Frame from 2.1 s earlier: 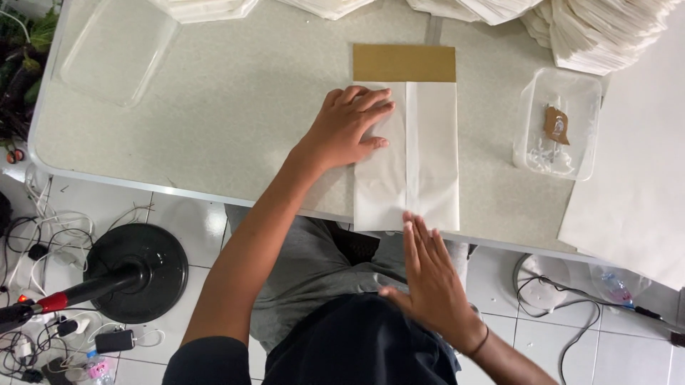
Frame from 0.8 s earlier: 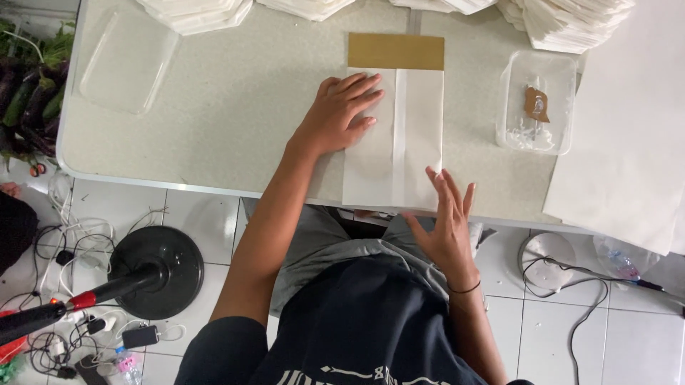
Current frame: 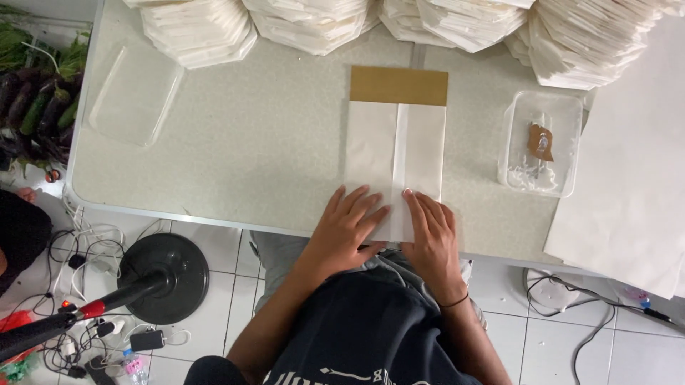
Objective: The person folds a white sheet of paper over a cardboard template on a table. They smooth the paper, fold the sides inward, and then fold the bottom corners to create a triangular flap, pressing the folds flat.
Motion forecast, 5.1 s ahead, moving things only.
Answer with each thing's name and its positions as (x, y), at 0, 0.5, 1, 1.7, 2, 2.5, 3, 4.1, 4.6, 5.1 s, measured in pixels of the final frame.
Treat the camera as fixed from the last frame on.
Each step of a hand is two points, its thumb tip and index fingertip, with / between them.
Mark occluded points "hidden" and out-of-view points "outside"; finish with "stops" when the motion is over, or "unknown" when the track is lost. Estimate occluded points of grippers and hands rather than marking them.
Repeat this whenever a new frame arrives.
brown cardboard template: (399, 86) (399, 86) (399, 86) (390, 94) (386, 95) (388, 92) (392, 89) (398, 86) (404, 81) (404, 81)
left hand: (384, 246)/(389, 209) (374, 235)/(387, 200) (380, 213)/(377, 193) (368, 196)/(368, 169) (369, 183)/(367, 176) (366, 177)/(364, 176) (393, 155)/(396, 159) (380, 169)/(387, 154) (382, 177)/(387, 154) (384, 185)/(390, 150)
right hand: (412, 229)/(404, 195) (415, 222)/(406, 186) (402, 226)/(425, 215) (388, 214)/(393, 177) (414, 203)/(405, 173) (411, 180)/(421, 138) (412, 174)/(420, 139) (400, 154)/(407, 127) (406, 159)/(417, 132) (392, 194)/(404, 153)

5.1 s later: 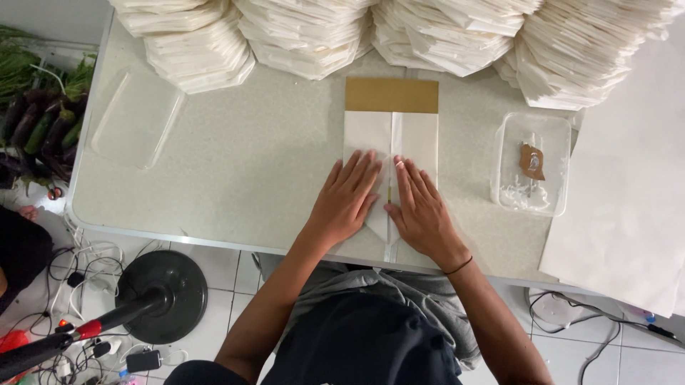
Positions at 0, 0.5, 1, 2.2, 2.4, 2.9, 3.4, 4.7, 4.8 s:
brown cardboard template: (392, 95) (392, 95) (392, 95) (392, 95) (392, 95) (392, 95) (392, 95) (401, 103) (402, 107)
left hand: (377, 196)/(382, 162) (381, 192)/(387, 162) (380, 192)/(388, 162) (384, 193)/(382, 162) (387, 193)/(380, 165) (364, 209)/(366, 176) (359, 236)/(358, 200) (377, 252)/(381, 221) (375, 261)/(382, 226)
right hand: (384, 204)/(394, 164) (373, 202)/(392, 158) (401, 241)/(430, 198) (390, 239)/(405, 190) (385, 202)/(389, 156) (393, 194)/(397, 153) (392, 194)/(395, 153) (392, 207)/(398, 163) (396, 213)/(400, 167)

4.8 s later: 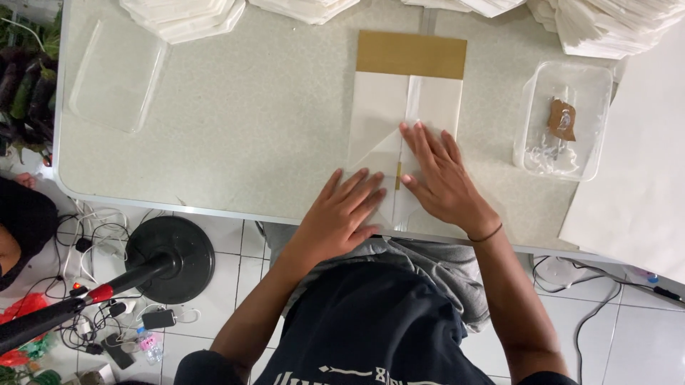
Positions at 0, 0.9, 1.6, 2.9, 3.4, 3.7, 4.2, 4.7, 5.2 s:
white folded paper sheet: (401, 144) (397, 161) (398, 165) (396, 159) (398, 144) (399, 142) (396, 140) (395, 144) (391, 145)
brown cardboard template: (411, 55) (403, 79) (405, 81) (402, 83) (402, 68) (403, 64) (400, 62) (402, 64) (391, 65)
left hand: (378, 230)/(386, 193) (377, 221)/(383, 216) (376, 236)/(378, 232) (380, 203)/(375, 197) (380, 189)/(380, 145) (381, 183)/(379, 147) (384, 180)/(377, 148) (359, 203)/(354, 198) (365, 206)/(357, 201)
right hand: (401, 179)/(407, 127) (404, 230)/(399, 215) (402, 235)/(397, 221) (390, 199)/(441, 165) (390, 188)/(442, 120) (392, 185)/(440, 115) (385, 195)/(437, 129) (393, 186)/(438, 115) (394, 202)/(439, 153)

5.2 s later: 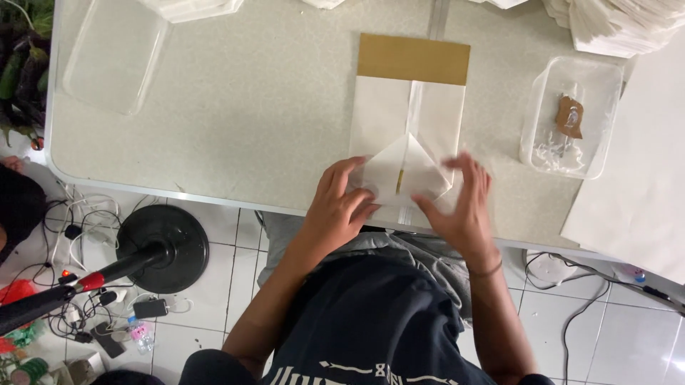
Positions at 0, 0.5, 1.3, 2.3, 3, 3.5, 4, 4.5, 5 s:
brown cardboard template: (413, 59) (415, 56) (412, 61) (416, 60) (430, 58) (435, 61) (434, 60) (427, 55) (420, 52)
left hand: (378, 204)/(369, 199) (376, 198)/(375, 204) (376, 198)/(378, 197) (382, 202)/(392, 193) (386, 197)/(394, 182) (388, 183)/(391, 141) (388, 181)/(390, 139) (385, 182)/(389, 130) (384, 178)/(386, 113)
right hand: (407, 200)/(457, 152) (427, 217)/(421, 208) (415, 201)/(447, 171) (400, 181)/(471, 131) (399, 178)/(468, 126) (401, 178)/(463, 128) (398, 189)/(457, 134) (403, 184)/(454, 132) (380, 197)/(448, 132)

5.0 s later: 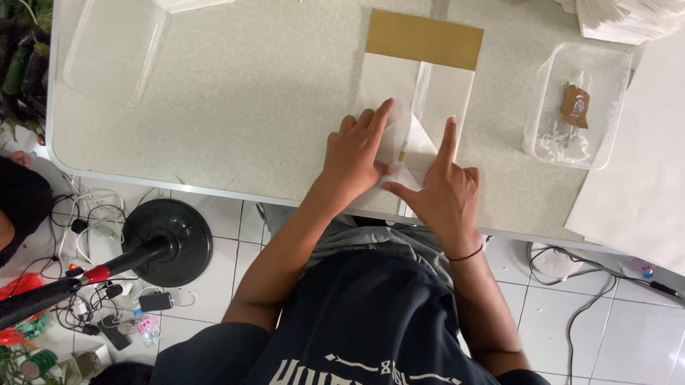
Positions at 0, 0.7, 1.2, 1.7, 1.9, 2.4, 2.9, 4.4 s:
left hand: (387, 171)/(389, 103) (384, 172)/(390, 102) (385, 173)/(388, 101) (386, 174)/(390, 99) (386, 175)/(390, 99) (385, 175)/(383, 117) (377, 143)/(377, 136) (378, 184)/(382, 179)
right hand: (382, 189)/(452, 123) (408, 189)/(452, 118) (360, 185)/(444, 113) (392, 184)/(451, 109) (409, 192)/(444, 114) (414, 156)/(452, 102) (423, 153)/(437, 102) (409, 184)/(395, 172)

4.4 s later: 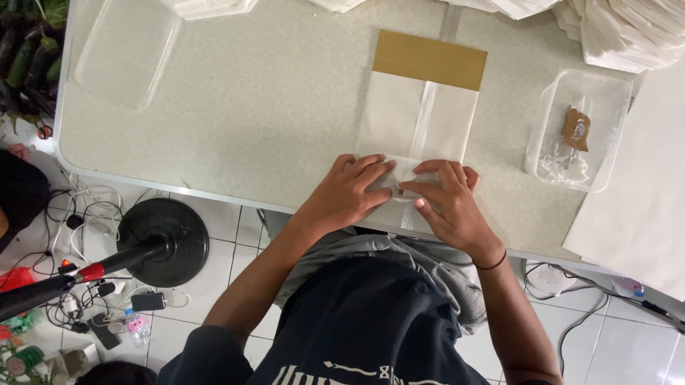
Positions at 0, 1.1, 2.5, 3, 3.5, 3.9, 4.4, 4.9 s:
brown cardboard template: (430, 60) (428, 60) (428, 60) (428, 60) (422, 58) (417, 53) (416, 51) (421, 60)
left hand: (383, 198)/(387, 193) (388, 196)/(385, 194) (386, 195)/(383, 193) (388, 185)/(383, 186) (385, 183)/(386, 178) (386, 176)/(393, 146) (394, 193)/(392, 176) (387, 226)/(387, 181)
right hand: (414, 200)/(401, 188) (417, 196)/(403, 178) (400, 204)/(403, 174) (403, 188)/(425, 157) (399, 179)/(438, 128) (398, 175)/(419, 112) (399, 191)/(413, 160) (399, 231)/(435, 184)

